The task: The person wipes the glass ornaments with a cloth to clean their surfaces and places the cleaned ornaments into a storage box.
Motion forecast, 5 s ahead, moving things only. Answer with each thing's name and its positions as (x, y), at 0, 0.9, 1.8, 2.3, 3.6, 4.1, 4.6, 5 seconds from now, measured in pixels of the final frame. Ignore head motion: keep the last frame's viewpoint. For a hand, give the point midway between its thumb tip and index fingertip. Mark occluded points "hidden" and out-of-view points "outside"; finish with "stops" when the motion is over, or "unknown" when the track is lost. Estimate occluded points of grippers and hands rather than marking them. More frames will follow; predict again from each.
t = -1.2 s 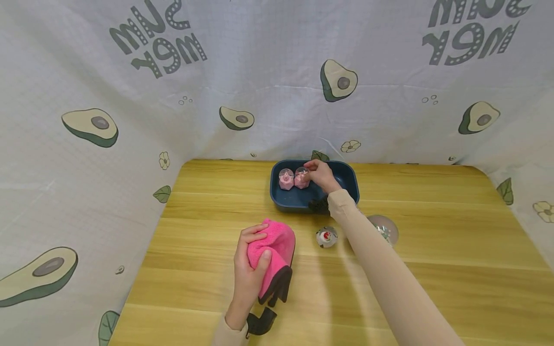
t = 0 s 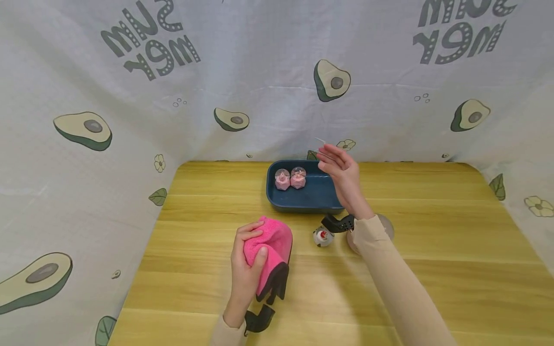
white-based snow globe with red figure: (323, 236) (323, 236) (323, 236) (323, 236) (322, 238) (325, 235) (333, 230) (338, 228)
right hand: (334, 153) (367, 195) (344, 235) (339, 237) (333, 241) (335, 243) (343, 238) (348, 234)

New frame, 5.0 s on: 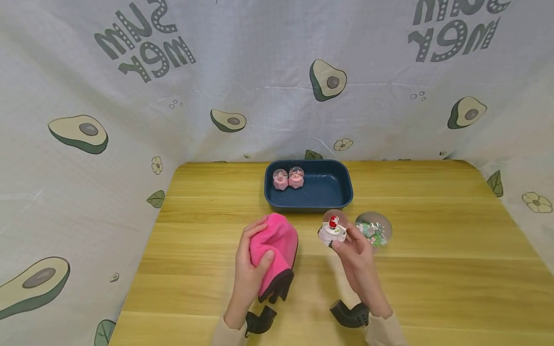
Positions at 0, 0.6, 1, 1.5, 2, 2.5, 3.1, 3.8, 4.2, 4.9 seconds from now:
pink cloth with dark edge: (276, 251) (280, 249) (286, 252) (288, 251) (293, 251) (295, 254) (288, 253) (292, 254) (285, 250) (290, 249)
white-based snow globe with red figure: (333, 228) (334, 228) (327, 232) (315, 239) (306, 244) (305, 246) (298, 246) (302, 249) (295, 248) (300, 247)
left hand: (280, 237) (287, 235) (294, 239) (300, 237) (306, 239) (310, 249) (300, 244) (305, 247) (296, 239) (303, 245)
right hand: (345, 233) (353, 231) (347, 232) (337, 239) (329, 250) (327, 247) (322, 255) (324, 253) (319, 257) (322, 248)

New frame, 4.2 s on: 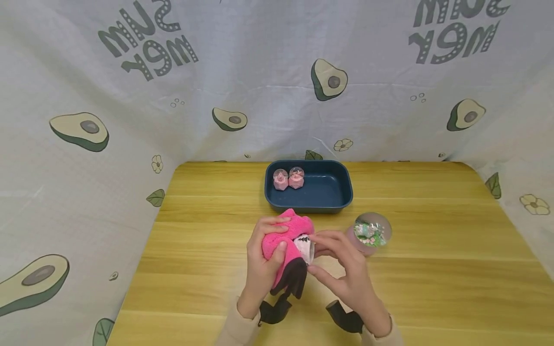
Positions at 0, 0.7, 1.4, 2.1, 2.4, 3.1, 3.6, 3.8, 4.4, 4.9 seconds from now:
left hand: (298, 238) (305, 243) (308, 247) (301, 239) (308, 246) (304, 242) (302, 241) (297, 237) (307, 248) (294, 236)

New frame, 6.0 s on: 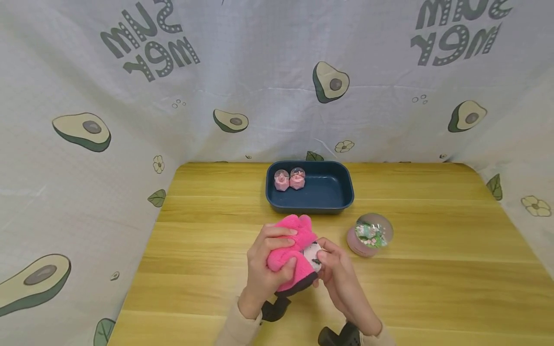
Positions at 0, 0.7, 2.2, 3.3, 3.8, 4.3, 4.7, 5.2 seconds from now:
pink cloth with dark edge: (293, 254) (281, 246) (284, 249) (296, 253) (288, 250) (291, 251) (286, 249) (291, 250)
white-based snow globe with red figure: (306, 255) (307, 251) (323, 244) (312, 253) (306, 251) stops
left hand: (305, 252) (291, 238) (294, 238) (309, 247) (299, 242) (303, 246) (296, 240) (302, 246)
right hand: (324, 254) (327, 254) (334, 244) (329, 252) (323, 258) (325, 253) (320, 257) (324, 251)

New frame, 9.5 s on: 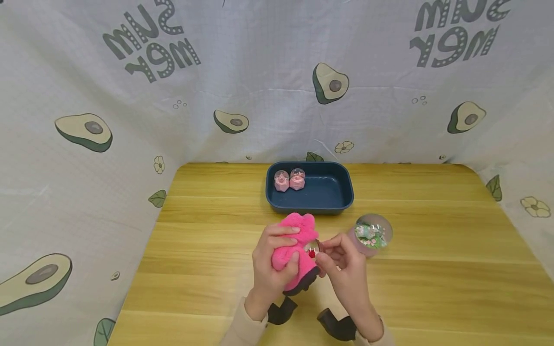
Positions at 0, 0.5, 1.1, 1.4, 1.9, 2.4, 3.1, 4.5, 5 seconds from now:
pink cloth with dark edge: (294, 252) (286, 251) (293, 254) (292, 250) (288, 250) (274, 244) (261, 247) (260, 254) (260, 256)
white-based snow globe with red figure: (309, 251) (303, 253) (309, 254) (309, 248) (309, 248) (315, 248) (325, 227) (321, 173) (316, 173)
left hand: (307, 250) (296, 240) (306, 254) (305, 251) (297, 248) (278, 240) (267, 239) (266, 244) (266, 246)
right hand: (329, 250) (320, 261) (327, 255) (323, 245) (322, 242) (330, 242) (339, 224) (333, 165) (329, 166)

